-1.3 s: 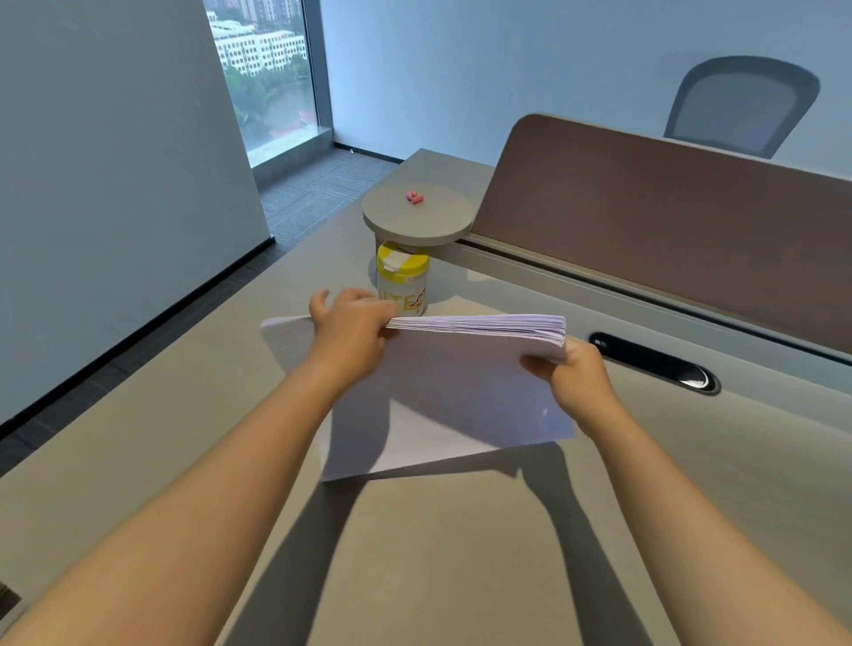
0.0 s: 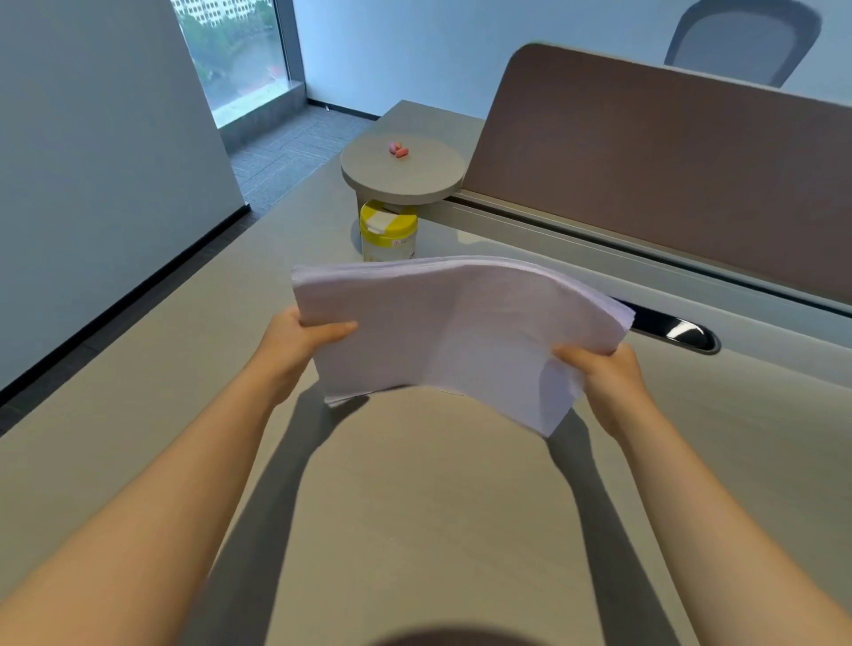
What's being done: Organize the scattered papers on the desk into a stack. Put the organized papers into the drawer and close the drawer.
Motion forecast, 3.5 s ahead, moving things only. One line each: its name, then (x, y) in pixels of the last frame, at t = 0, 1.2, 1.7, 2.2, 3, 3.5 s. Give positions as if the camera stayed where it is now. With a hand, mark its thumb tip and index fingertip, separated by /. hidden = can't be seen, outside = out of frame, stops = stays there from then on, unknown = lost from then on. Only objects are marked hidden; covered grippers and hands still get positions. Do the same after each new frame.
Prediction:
stack of white paper: (459, 333) (223, 566) outside outside outside outside
left hand: (350, 330)/(350, 297) outside outside outside outside outside
right hand: (554, 348)/(558, 329) (379, 435)/(365, 459) (90, 628)/(86, 589) (93, 609)/(82, 572) (88, 613)/(85, 569) (108, 605)/(92, 571)

